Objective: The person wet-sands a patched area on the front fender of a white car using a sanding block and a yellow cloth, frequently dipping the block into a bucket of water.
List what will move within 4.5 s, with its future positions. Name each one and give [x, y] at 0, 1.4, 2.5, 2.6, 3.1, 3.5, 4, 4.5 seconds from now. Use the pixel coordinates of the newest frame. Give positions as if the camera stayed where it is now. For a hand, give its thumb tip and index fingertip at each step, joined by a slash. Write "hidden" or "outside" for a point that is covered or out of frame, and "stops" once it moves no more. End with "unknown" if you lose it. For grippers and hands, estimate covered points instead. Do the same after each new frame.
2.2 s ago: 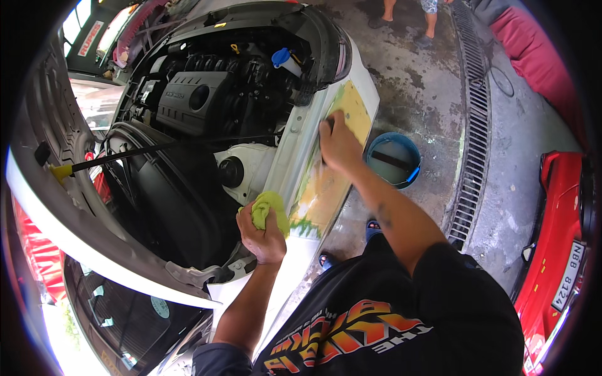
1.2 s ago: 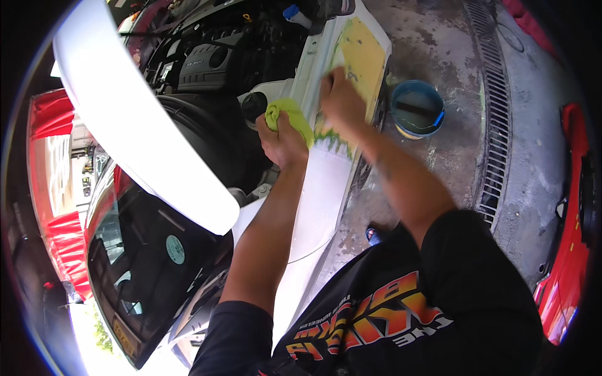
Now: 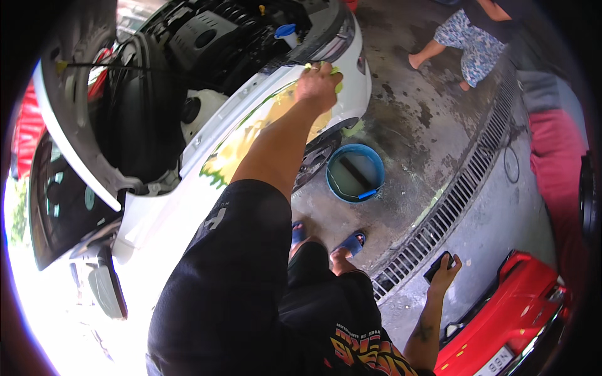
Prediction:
black sanding block: [437, 268] [448, 72] [397, 59] [386, 70] [356, 131] [354, 153] [314, 199] [317, 235]
yellow cloth: [327, 77] [336, 87] [406, 99] [405, 102] [394, 145] [385, 164] [348, 189] [294, 95]
left hand: [332, 94]/[338, 84] [321, 73]/[276, 99] [398, 71]/[382, 71] [398, 71]/[372, 80] [370, 135]/[353, 136] [352, 163]/[348, 154] [306, 209]/[314, 197] [305, 240]/[306, 246]
right hand: [446, 253]/[451, 254] [440, 62]/[438, 62] [388, 47]/[377, 55] [375, 54]/[363, 66] [369, 121]/[352, 121] [365, 149]/[352, 146] [353, 185]/[326, 187] [310, 98]/[289, 94]

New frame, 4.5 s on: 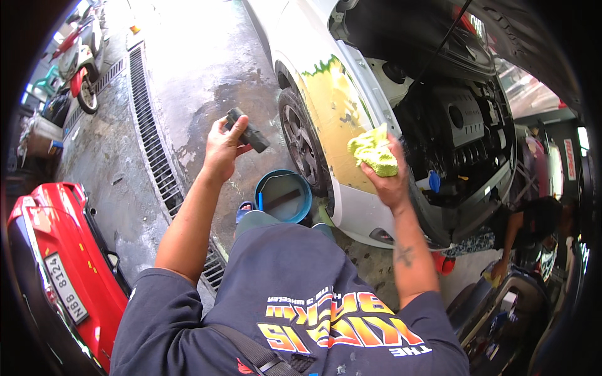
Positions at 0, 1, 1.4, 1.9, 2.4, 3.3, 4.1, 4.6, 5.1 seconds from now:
black sanding block: [246, 130] [293, 96] [325, 72] [312, 55] [312, 51] [333, 80] [317, 47] [340, 86] [326, 58]
yellow cloth: [373, 151] [340, 70] [363, 85] [370, 121] [370, 121] [375, 123] [373, 96] stops
left hand: [246, 116]/[240, 119] [301, 96]/[295, 94] [328, 73]/[315, 62] [321, 60]/[311, 53] [322, 57]/[313, 50] [333, 79]/[324, 67] [324, 54]/[313, 47] [341, 84]/[331, 72] [330, 62]/[322, 52]
right hand: [366, 164]/[375, 148] [343, 71]/[342, 66] [355, 88]/[364, 80] [366, 121]/[372, 115] [366, 122]/[372, 114] [367, 122]/[374, 116] [367, 100]/[376, 91] stops

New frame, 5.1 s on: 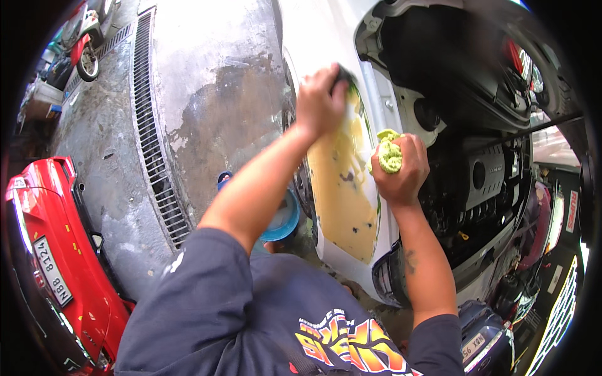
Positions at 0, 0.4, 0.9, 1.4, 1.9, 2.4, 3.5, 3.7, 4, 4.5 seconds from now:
black sanding block: [340, 79] [336, 67] [353, 112] [327, 58] [353, 106] [328, 58] [330, 93] [325, 105] [311, 84] [332, 122]
left hand: [345, 86]/[337, 69] [342, 82]/[335, 64] [351, 109]/[347, 88] [337, 68]/[328, 56] [354, 102]/[346, 81] [339, 66]/[327, 52] [330, 94]/[322, 81] [330, 112]/[320, 101] [320, 93]/[310, 85] [335, 119]/[325, 105]
right hand: [379, 152]/[394, 145] [378, 151]/[394, 145] [385, 151]/[398, 149] [382, 148]/[396, 147] [386, 151]/[399, 150] [379, 153]/[385, 129] [384, 153]/[390, 130] [385, 154]/[391, 131] [383, 151]/[388, 129] [387, 157]/[392, 133]

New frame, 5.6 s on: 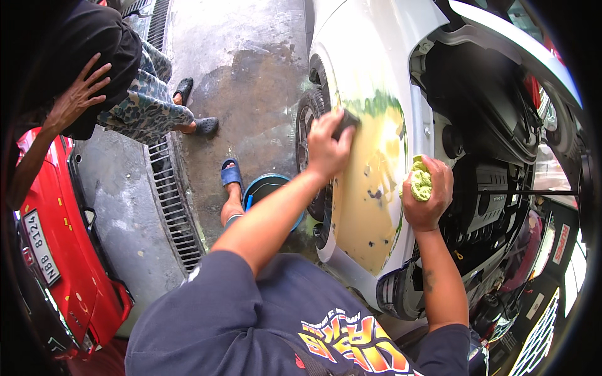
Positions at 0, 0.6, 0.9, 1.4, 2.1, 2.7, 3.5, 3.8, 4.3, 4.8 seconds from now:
black sanding block: [345, 123] [343, 88] [335, 59] [348, 79] [356, 111] [349, 74] [366, 131] [366, 114] [359, 118] [326, 66]
yellow cloth: [420, 180] [416, 174] [415, 171] [388, 110] [408, 177] [404, 173] [408, 176] [407, 173] [409, 175] [406, 169]
left hand: [348, 117]/[337, 102] [351, 101]/[342, 87] [353, 72]/[340, 65] [355, 85]/[343, 71] [360, 114]/[348, 96] [359, 83]/[345, 73] [376, 125]/[365, 105] [375, 120]/[362, 101] [362, 116]/[351, 100] [339, 74]/[330, 72]
right hand: [413, 175]/[422, 156] [409, 170]/[419, 151] [410, 170]/[418, 152] [396, 109]/[398, 105] [400, 166]/[414, 171] [397, 164]/[411, 164] [401, 164]/[415, 168] [400, 162]/[414, 166] [401, 161]/[416, 166] [399, 159]/[412, 162]

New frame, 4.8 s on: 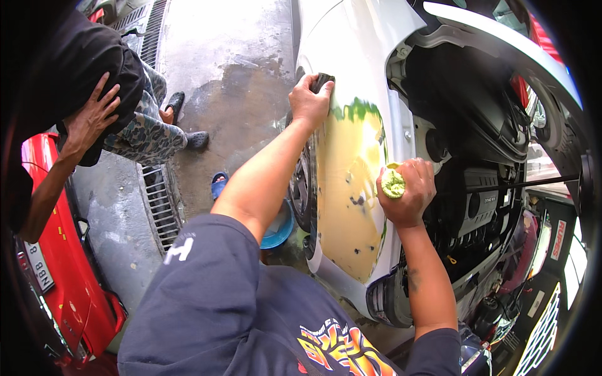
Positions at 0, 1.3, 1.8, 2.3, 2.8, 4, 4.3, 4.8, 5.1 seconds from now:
black sanding block: [322, 84] [336, 88] [352, 132] [342, 92] [354, 118] [358, 164] [341, 240] [176, 267] [189, 317]
yellow cloth: [392, 181] [395, 173] [395, 183] [393, 178] [397, 179] [392, 168] [393, 168] [365, 227] [352, 259]
left hand: [333, 92]/[325, 90] [346, 106]/[336, 96] [358, 137]/[347, 122] [355, 105]/[344, 93] [362, 130]/[350, 115] [367, 172]/[360, 157] [340, 246]/[342, 232] [182, 270]/[171, 262] [193, 316]/[184, 313]
right hand: [386, 172]/[398, 175] [384, 168]/[398, 167] [386, 176]/[400, 174] [385, 171]/[400, 170] [387, 172]/[401, 170] [387, 163]/[399, 159] [388, 177]/[405, 148] [364, 235]/[373, 190] [350, 267]/[373, 226]

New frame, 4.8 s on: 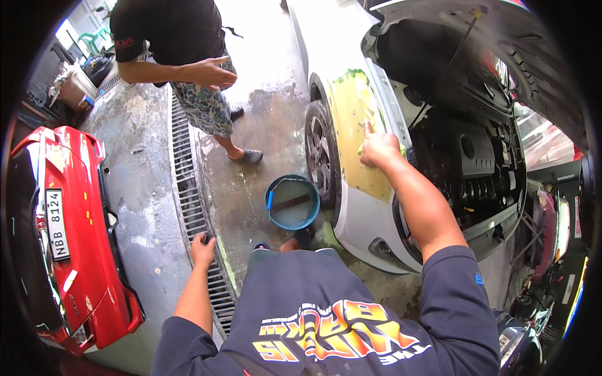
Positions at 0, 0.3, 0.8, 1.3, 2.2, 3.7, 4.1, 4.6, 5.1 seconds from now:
black sanding block: [205, 239] [213, 307] [202, 260] [209, 268] [206, 281] [199, 263] [236, 237] [223, 284] [245, 268]
yellow cloth: [369, 150] [366, 180] [353, 207] [348, 220] [331, 217] [355, 312] [380, 272] [427, 270] [431, 261]
left hand: [212, 240]/[201, 235] [218, 305]/[208, 303] [209, 263]/[200, 257] [215, 272]/[206, 266] [212, 282]/[203, 279] [205, 263]/[195, 256] [227, 224]/[230, 228] [213, 276]/[211, 275] [245, 258]/[237, 253]
right hand: [369, 155]/[367, 121] [366, 186]/[375, 149] [355, 208]/[374, 171] [349, 221]/[363, 182] [336, 223]/[348, 187] [361, 297]/[364, 297] [398, 259]/[385, 256] [450, 262]/[435, 251] [441, 256]/[441, 241]

